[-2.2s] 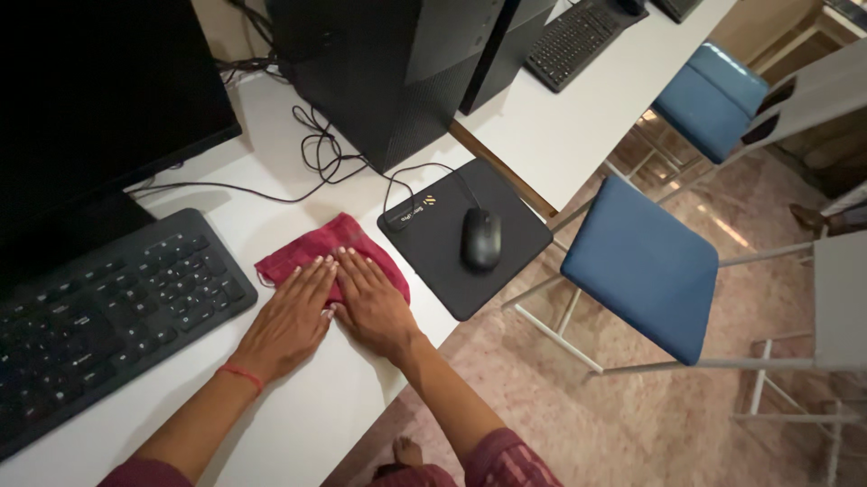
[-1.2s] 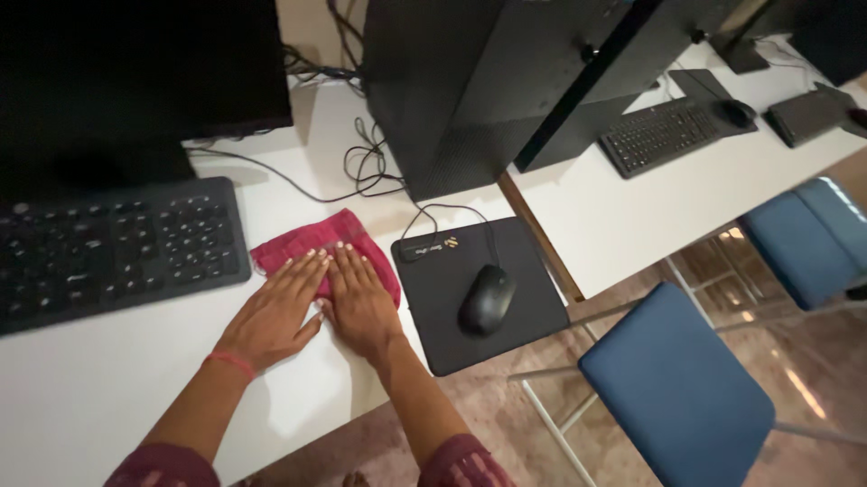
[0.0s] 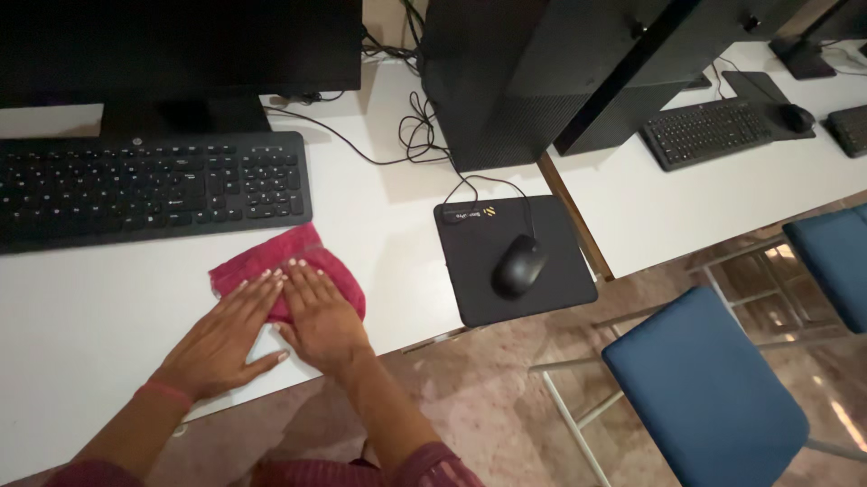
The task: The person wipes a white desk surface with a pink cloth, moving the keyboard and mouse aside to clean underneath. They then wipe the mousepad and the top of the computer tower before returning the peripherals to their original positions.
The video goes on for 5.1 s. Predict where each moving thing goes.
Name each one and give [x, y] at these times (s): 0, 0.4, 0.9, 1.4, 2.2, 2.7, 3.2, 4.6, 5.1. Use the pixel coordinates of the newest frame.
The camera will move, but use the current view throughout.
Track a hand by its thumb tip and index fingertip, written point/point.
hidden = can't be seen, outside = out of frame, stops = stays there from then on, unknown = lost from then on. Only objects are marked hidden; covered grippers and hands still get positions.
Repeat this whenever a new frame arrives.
pink cloth: [290, 266] [274, 300] [314, 301] [380, 280] [377, 251] [394, 214] [398, 208] [382, 247] [385, 214]
left hand: [287, 349]/[276, 278] [280, 394]/[263, 317] [323, 383]/[306, 319] [372, 352]/[378, 287] [358, 315]/[372, 256] [369, 260]/[392, 216] [365, 255]/[392, 212] [365, 298]/[372, 257] [372, 261]/[379, 218]
right hand: [277, 324]/[288, 274] [266, 362]/[275, 309] [316, 357]/[316, 307] [372, 323]/[387, 287] [360, 293]/[379, 258] [377, 250]/[399, 220] [380, 243]/[405, 215] [372, 290]/[387, 253] [373, 254]/[391, 221]

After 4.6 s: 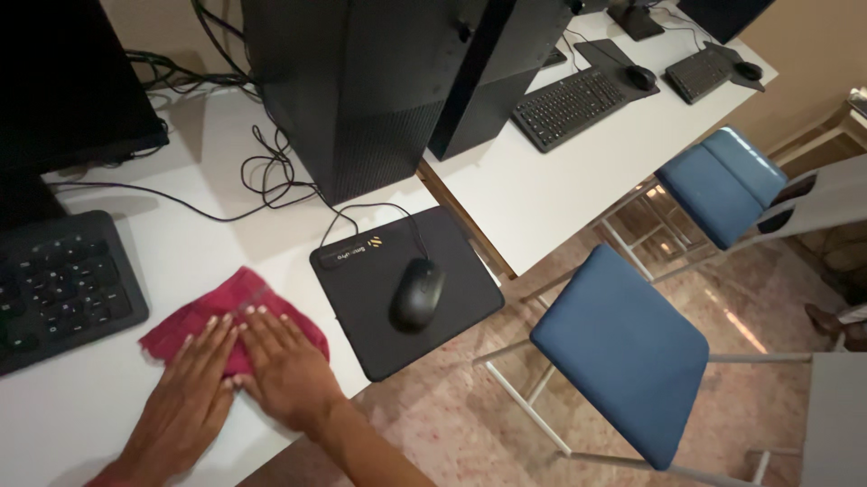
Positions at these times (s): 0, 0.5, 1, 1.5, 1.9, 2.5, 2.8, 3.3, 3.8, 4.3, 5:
pink cloth: [237, 317] [232, 275] [226, 249] [228, 235] [225, 221] [202, 191] [199, 184] [199, 188] [209, 217] [220, 255] [223, 312]
left hand: [229, 383]/[227, 331] [229, 335]/[225, 283] [231, 297]/[222, 252] [232, 280]/[225, 239] [231, 265]/[225, 224] [210, 234]/[199, 195] [208, 225]/[195, 186] [205, 231]/[195, 191] [215, 264]/[205, 220] [225, 310]/[212, 258] [223, 374]/[209, 317]
right hand: [233, 374]/[246, 320] [227, 329]/[243, 281] [231, 296]/[235, 249] [227, 279]/[232, 233] [218, 263]/[229, 218] [197, 235]/[203, 188] [200, 225]/[205, 183] [194, 224]/[204, 185] [204, 263]/[216, 218] [215, 303]/[227, 257] [218, 376]/[229, 317]

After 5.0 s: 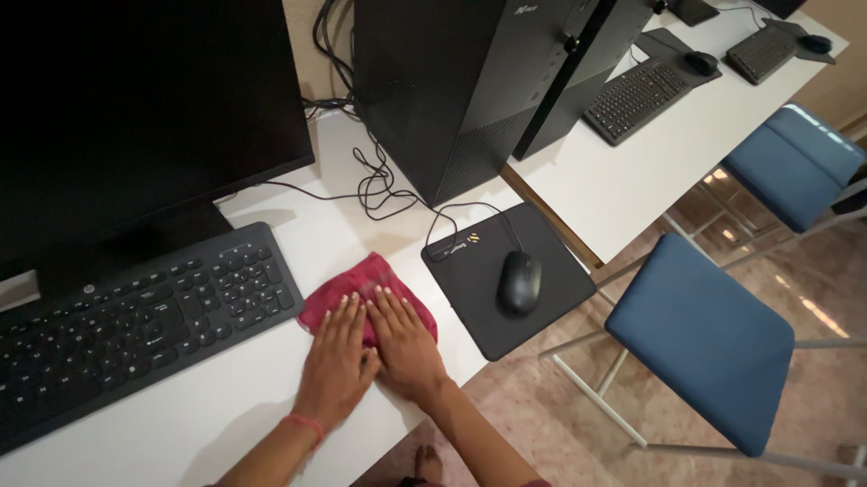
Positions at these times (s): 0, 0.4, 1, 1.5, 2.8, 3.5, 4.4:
pink cloth: [367, 296] [374, 292] [367, 266] [363, 260] [367, 272] [361, 235] [357, 243]
left hand: [373, 348]/[357, 300] [387, 340]/[368, 296] [374, 304]/[362, 269] [369, 300]/[358, 264] [367, 322]/[361, 280] [361, 268]/[357, 234] [365, 285]/[349, 247]
right hand: [369, 350]/[371, 300] [373, 342]/[380, 295] [373, 306]/[372, 267] [368, 299]/[368, 262] [368, 320]/[372, 278] [362, 265]/[369, 231] [365, 280]/[362, 245]

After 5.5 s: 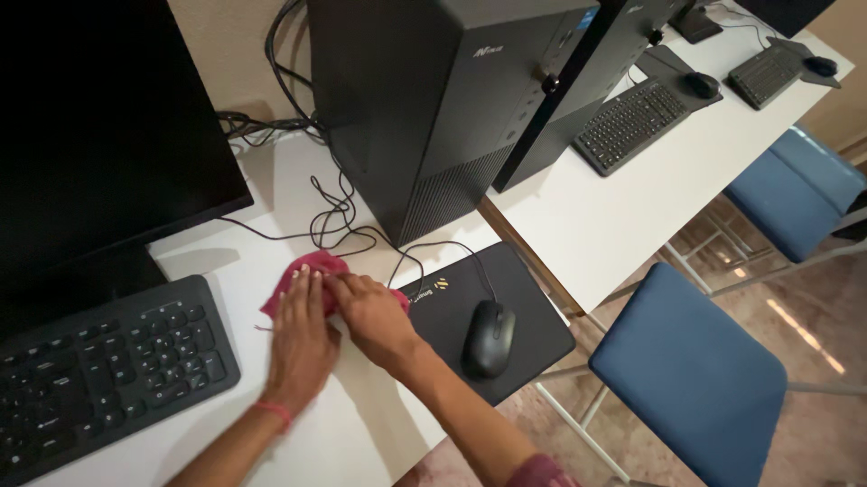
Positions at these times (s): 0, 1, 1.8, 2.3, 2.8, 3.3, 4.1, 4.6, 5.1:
pink cloth: [322, 281] [502, 265] [475, 251] [394, 275] [335, 277] [302, 261] [296, 257] [311, 274] [350, 285]
black wired mouse: [488, 338] [488, 338] [433, 270] [358, 265] [274, 253] [264, 243] [254, 244] stops
left hand: [326, 325]/[313, 273] [449, 306]/[436, 279] [440, 298]/[425, 245] [360, 298]/[356, 237] [299, 273]/[253, 230] [290, 275]/[241, 224] [276, 289]/[235, 236] [325, 304]/[282, 259] [331, 326]/[320, 277]
right hand: [341, 315]/[329, 274] [509, 260]/[520, 248] [482, 255]/[487, 242] [409, 293]/[416, 274] [340, 296]/[343, 272] [312, 286]/[308, 262] [321, 282]/[301, 258] [316, 283]/[313, 264] [336, 315]/[332, 277]

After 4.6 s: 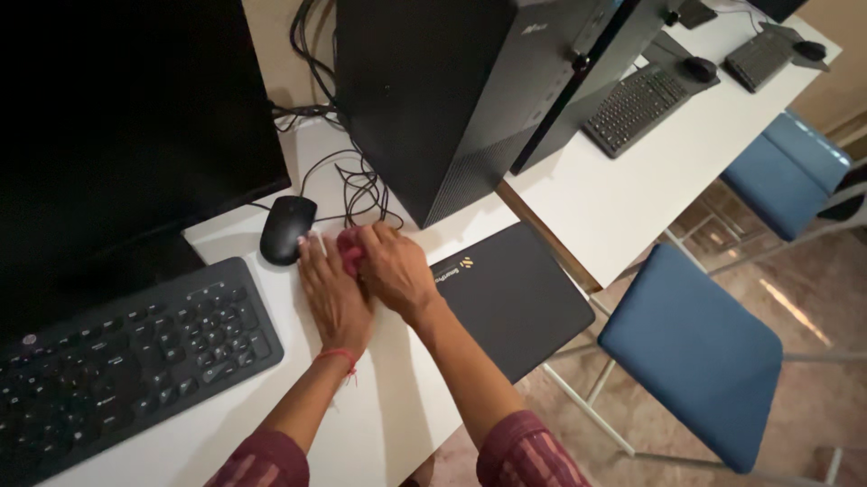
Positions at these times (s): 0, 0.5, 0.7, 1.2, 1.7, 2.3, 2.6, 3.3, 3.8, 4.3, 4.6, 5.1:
pink cloth: [355, 249] [388, 260] [389, 260] [396, 277] [431, 334] [461, 330] [498, 301] [506, 270] [419, 342] [411, 347] [409, 342] [437, 341]
black mousepad with logo: [505, 303] [505, 303] [505, 303] [505, 303] [505, 303] [505, 299] [513, 299] [425, 280] [293, 314] [276, 304] stops
left hand: [365, 279]/[325, 235] [371, 300]/[360, 253] [360, 294]/[358, 253] [358, 273]/[360, 254] [428, 286]/[411, 253] [436, 280]/[424, 266] [460, 262]/[458, 246] [401, 218]/[412, 203] [214, 258]/[218, 252] [212, 297]/[192, 273] [333, 301]/[335, 268] [410, 366]/[414, 321]
right hand: [360, 258]/[358, 239] [375, 290]/[371, 253] [370, 289]/[369, 256] [362, 322]/[356, 297] [395, 378]/[390, 359] [468, 352]/[467, 327] [511, 320]/[520, 301] [517, 277]/[526, 255] [431, 367]/[434, 336] [412, 398]/[407, 364] [416, 382]/[406, 353] [425, 391]/[420, 350]

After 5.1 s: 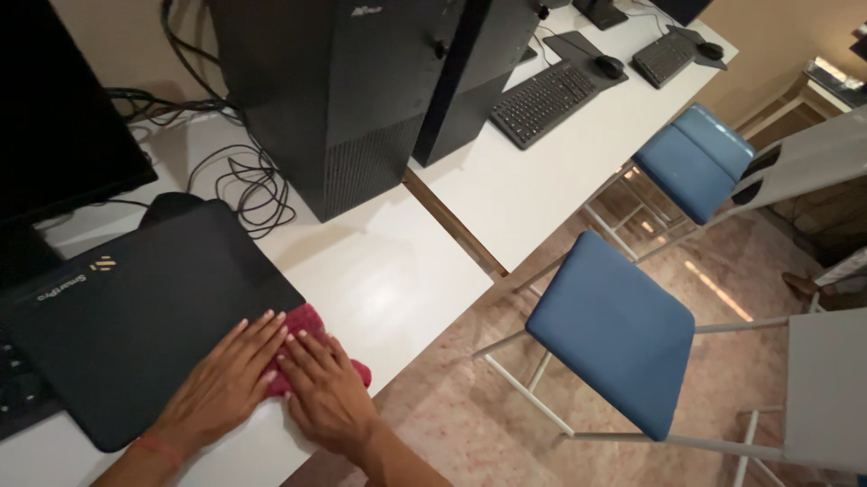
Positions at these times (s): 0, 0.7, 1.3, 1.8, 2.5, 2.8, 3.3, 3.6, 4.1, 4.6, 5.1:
pink cloth: [305, 344] [355, 337] [421, 289] [375, 291] [368, 248] [400, 254] [383, 295] [347, 284] [346, 239] [387, 217] [429, 224]
left hand: [274, 371]/[279, 324] [329, 368]/[338, 317] [397, 310]/[408, 268] [343, 307]/[352, 272] [332, 269]/[347, 233] [367, 272]/[381, 240] [344, 315]/[359, 279] [323, 323]/[316, 278] [340, 287]/[319, 243] [381, 254]/[369, 221] [402, 250]/[405, 215]
right hand: [287, 396]/[285, 354] [343, 386]/[341, 343] [406, 325]/[408, 292] [354, 330]/[359, 292] [348, 283]/[354, 247] [384, 289]/[389, 252] [363, 333]/[371, 292] [335, 323]/[335, 285] [339, 272]/[335, 241] [381, 246]/[383, 217] [406, 245]/[423, 217]

